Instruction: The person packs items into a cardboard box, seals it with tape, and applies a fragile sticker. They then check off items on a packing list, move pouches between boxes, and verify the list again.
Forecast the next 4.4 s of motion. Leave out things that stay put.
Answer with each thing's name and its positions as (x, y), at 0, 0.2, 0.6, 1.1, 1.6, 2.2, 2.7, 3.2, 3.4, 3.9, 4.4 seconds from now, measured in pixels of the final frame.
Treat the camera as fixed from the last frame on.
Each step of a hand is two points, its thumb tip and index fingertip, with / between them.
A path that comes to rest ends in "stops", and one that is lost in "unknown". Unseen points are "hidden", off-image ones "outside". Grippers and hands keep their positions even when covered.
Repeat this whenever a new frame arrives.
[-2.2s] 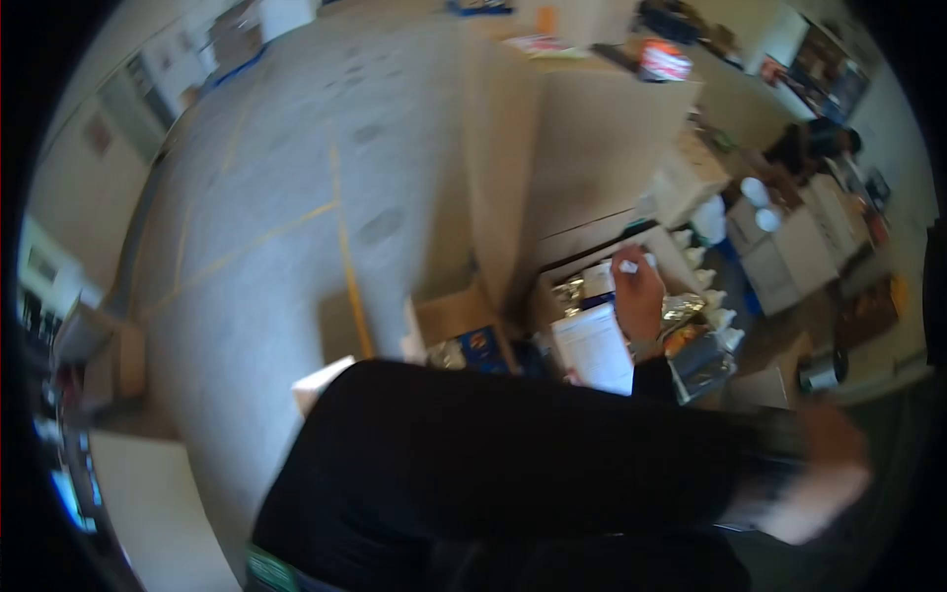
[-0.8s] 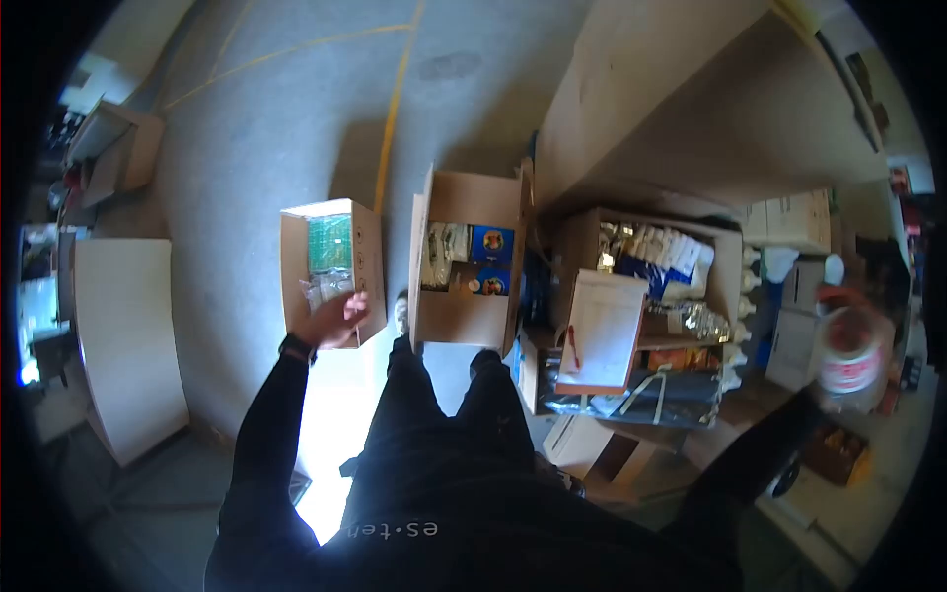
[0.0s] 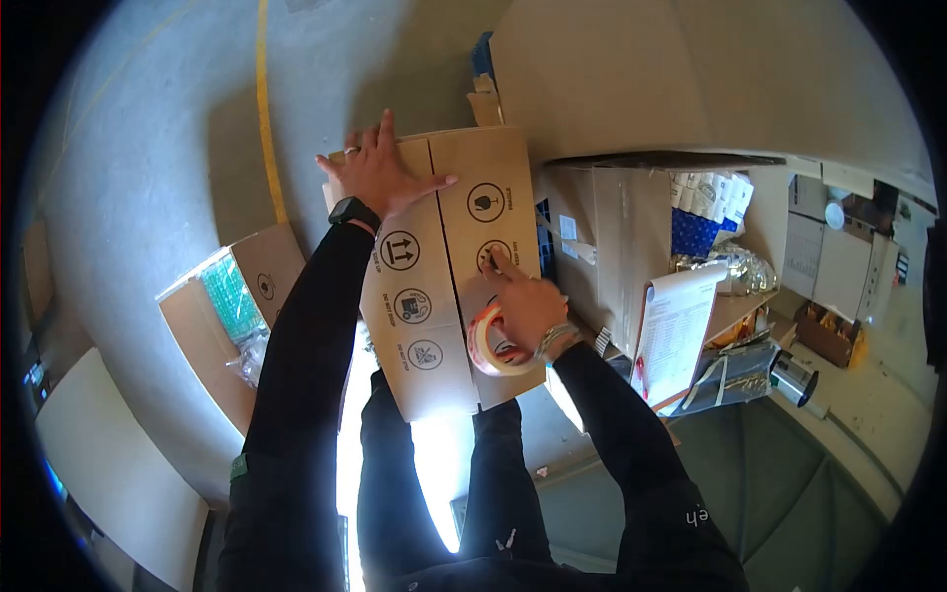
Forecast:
orange dispenser with fragile tape: (500, 340) (487, 253) (463, 223) (418, 99) (405, 135) (486, 438) (485, 435) (499, 265) (435, 76) (417, 84) (496, 453)
cardboard box with handling symbols: (441, 269) (432, 273) (420, 257) (415, 256) (426, 287) (448, 321) (459, 331) (436, 288) (425, 279) (415, 269) (437, 299)
left hand: (443, 170)/(380, 113) (423, 192)/(362, 144) (414, 188)/(350, 162) (409, 189)/(350, 166) (399, 188)/(348, 159) (476, 307)/(469, 268) (482, 307)/(480, 271) (372, 197)/(343, 160) (380, 202)/(345, 159) (390, 210)/(344, 158) (377, 195)/(348, 155)
right hand: (509, 300)/(490, 250) (497, 220)/(475, 165) (463, 185)/(430, 139) (374, 106)/(382, 98) (364, 139)/(373, 131) (476, 423)/(472, 408) (480, 418)/(477, 409) (444, 266)/(442, 266) (401, 98)/(402, 85) (381, 115)/(386, 107) (483, 439)/(482, 421)

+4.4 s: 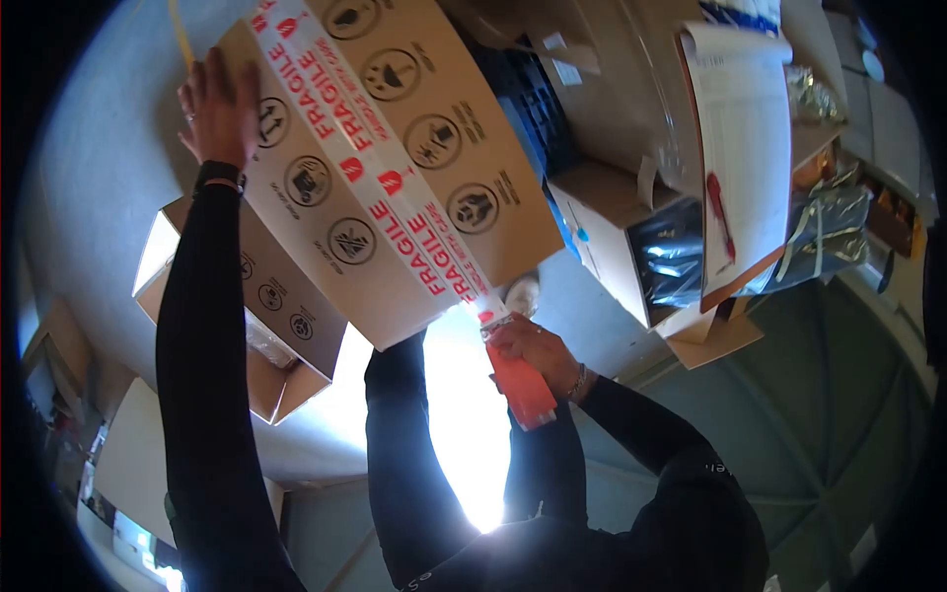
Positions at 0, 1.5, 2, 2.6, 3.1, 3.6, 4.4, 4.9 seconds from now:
cardboard box with handling symbols: (382, 170) (337, 145) stops
left hand: (252, 69)/(213, 50) (79, 329)/(75, 270) unknown

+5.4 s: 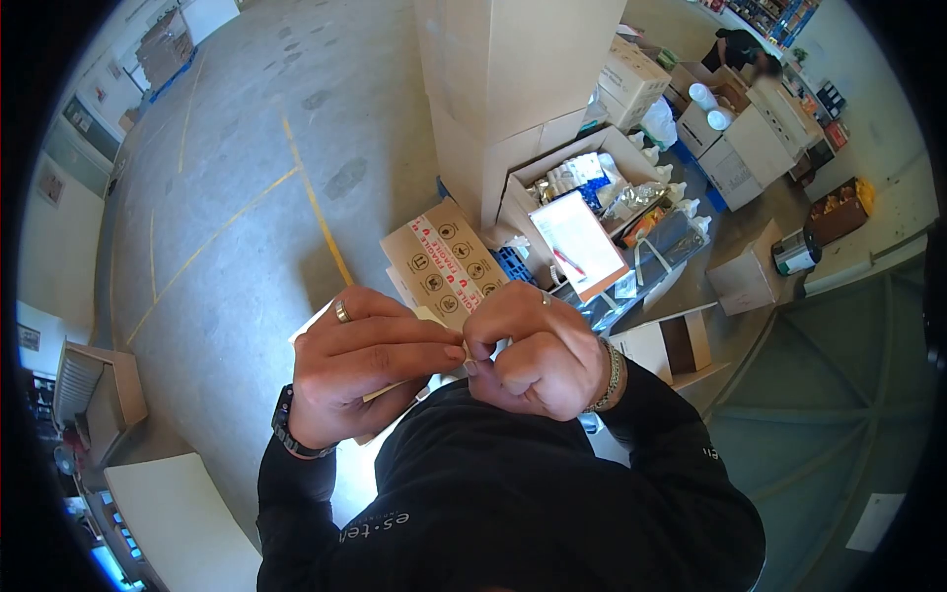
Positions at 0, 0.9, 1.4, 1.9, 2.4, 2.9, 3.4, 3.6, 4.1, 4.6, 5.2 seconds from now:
red and white attention sticker: (432, 332) (416, 339) (391, 312) (384, 307) (373, 305) (366, 308) (391, 363) (392, 365) (436, 374) (452, 302) (449, 274)
yellow sticker backing paper: hidden hidden hidden hidden hidden hidden hidden hidden hidden (480, 343) (502, 393)
left hand: (429, 364)/(450, 352) (435, 369)/(440, 365) (429, 386)/(431, 371) (428, 397)/(443, 384) (412, 400)/(427, 377) (407, 397)/(425, 374) (397, 353)/(408, 345) (394, 349)/(409, 343) (391, 343)/(409, 306) (428, 293)/(429, 289) (474, 348)/(464, 346)
right hand: (472, 364)/(501, 368) (463, 367)/(509, 375) (472, 362)/(477, 355) (465, 370)/(466, 373) (465, 369)/(459, 371) (460, 365)/(453, 368) (449, 347)/(451, 329) (446, 349)/(474, 348) (451, 332)/(494, 344) (476, 266)/(464, 255) (450, 259)/(449, 259)

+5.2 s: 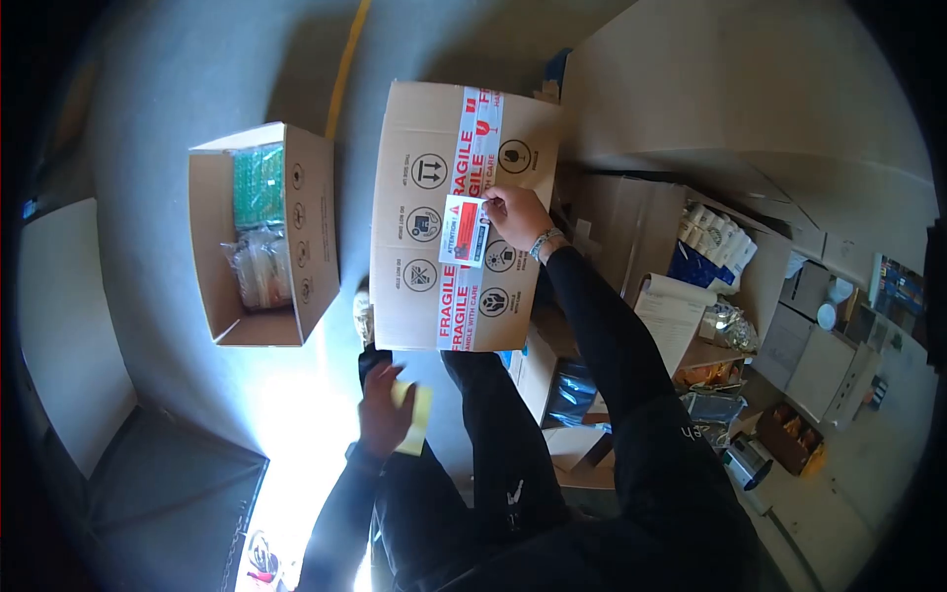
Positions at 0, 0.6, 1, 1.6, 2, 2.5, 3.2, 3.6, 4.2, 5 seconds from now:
yellow sticker backing paper: (410, 419) (449, 287) (385, 330) (354, 93) (354, 93) hidden hidden hidden hidden hidden
open cardboard box of green straws and cups: (263, 237) (263, 237) (263, 237) (272, 233) (188, 285) (351, 323) (511, 413) (497, 173) stops
clipboard with packing list: (669, 320) (669, 320) (669, 320) (669, 320) (669, 320) (669, 320) (669, 320) (621, 345) (647, 412) outside
red pen: (619, 385) (619, 385) (619, 385) (619, 385) (619, 385) (619, 385) (599, 378) (649, 452) (675, 487) hidden
left hand: (410, 388)/(400, 369) (439, 315)/(442, 285) (314, 322)/(338, 309) (214, 290)/(205, 286) (112, 362)/(115, 369) (190, 493)/(199, 484) outside (605, 360)/(575, 328) (677, 433)/(662, 406) unknown
right hand: (486, 209)/(485, 204) (466, 189)/(486, 156) (329, 316)/(323, 288) (277, 248)/(320, 220) (243, 343)/(253, 306) (607, 504)/(652, 461) (601, 409)/(615, 405) (661, 444)/(665, 443) (697, 484)/(695, 474) unknown

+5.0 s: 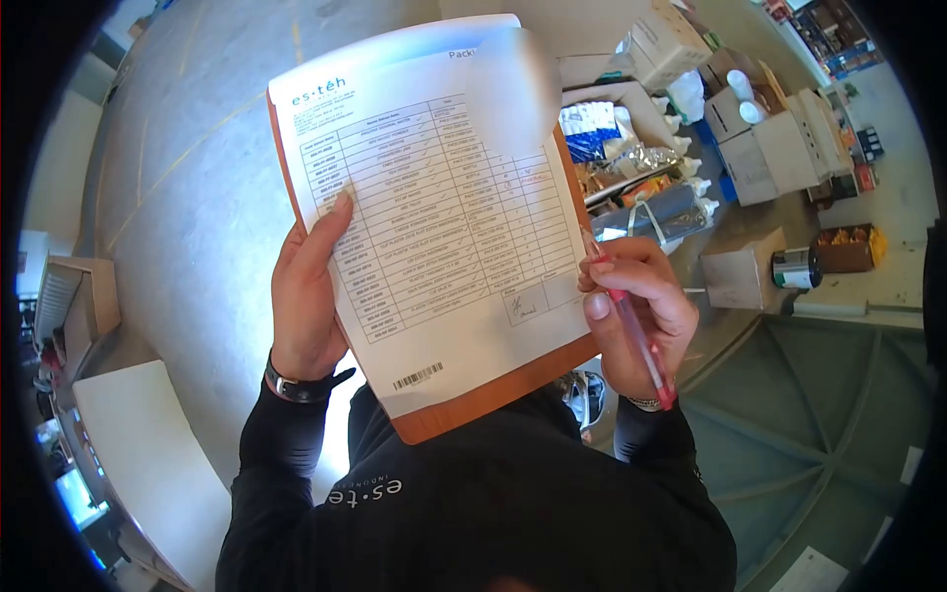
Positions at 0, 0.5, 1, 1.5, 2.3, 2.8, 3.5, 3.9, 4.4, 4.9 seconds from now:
clipboard with packing list: (436, 229) (421, 223) (415, 218) (302, 238) (526, 155) (494, 175) (469, 198) (469, 194) (466, 198) (462, 199)
red pen: (630, 323) (611, 303) (628, 305) (640, 264) (452, 201) (449, 217) (420, 236) (422, 230) (414, 231) (411, 238)
blue patterned pouch: (586, 147) (586, 147) (586, 147) (586, 147) (586, 147) (579, 149) (608, 175) stops
pack of white paper rolls: (568, 118) (568, 118) (568, 118) (568, 118) (568, 118) (568, 118) (568, 118) (565, 127) (523, 146) (523, 146)
left hand: (335, 202)/(372, 183) (324, 234)/(354, 208) (312, 233)/(346, 205) (216, 260)/(243, 241) (461, 166)/(446, 159) (435, 182)/(408, 185) (409, 213)/(395, 214) (408, 208)/(401, 212) (406, 215)/(397, 216) (399, 207)/(388, 218)
right hand: (592, 299)/(596, 273) (560, 269)/(570, 279) (579, 253)/(594, 284) (618, 237)/(617, 231) (601, 139)/(600, 141) (584, 147)/(607, 149) (566, 166)/(574, 164) (569, 129)/(575, 133) (566, 151)/(583, 154) (538, 162)/(556, 163)

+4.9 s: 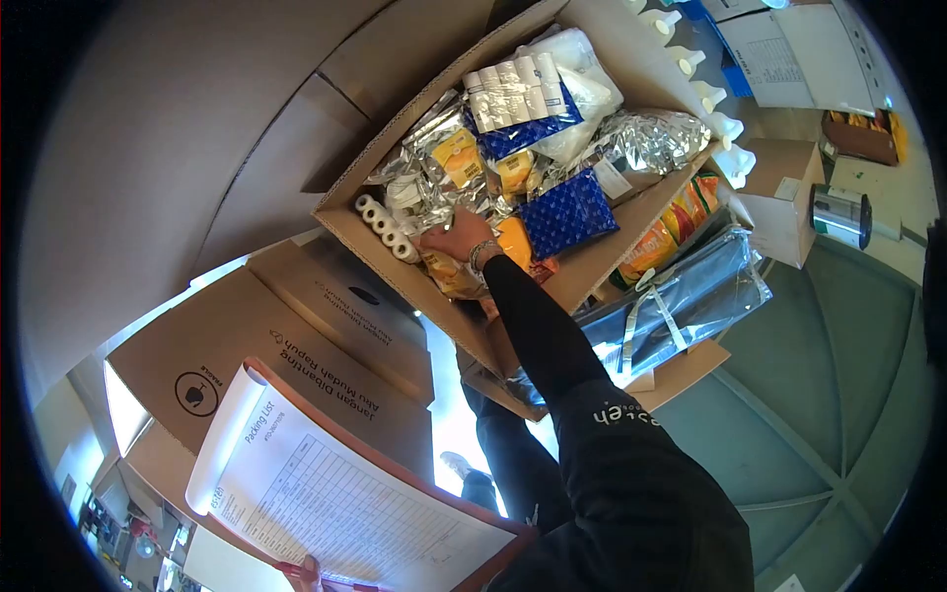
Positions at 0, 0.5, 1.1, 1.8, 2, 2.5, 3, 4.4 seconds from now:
clipboard with packing list: (340, 500) (342, 501) (347, 502) (353, 519) (318, 560) outside (291, 585) (290, 588)
red pen: (334, 580) (332, 580) (342, 582) outside outside outside outside outside
silver foil pouch with yellow label: (444, 215) (430, 201) (450, 193) (423, 203) (433, 219) (222, 576) (165, 423) (224, 428)
silver foil pouch with yellow label: hidden hidden hidden hidden hidden outside (166, 505) (166, 505)
silver foil pouch with yellow label: hidden hidden hidden hidden hidden (161, 552) (155, 402) (193, 388)
left hand: (298, 556)/(298, 556) (301, 560)/(300, 552) (312, 565)/(305, 552) (317, 587)/(300, 557) outside outside outside outside
right hand: (428, 242)/(465, 203) (447, 202)/(459, 188) (472, 249)/(469, 238) (465, 207)/(463, 206) (490, 249)/(485, 236) outside/(218, 559) (166, 425)/(164, 397) (214, 411)/(184, 377)

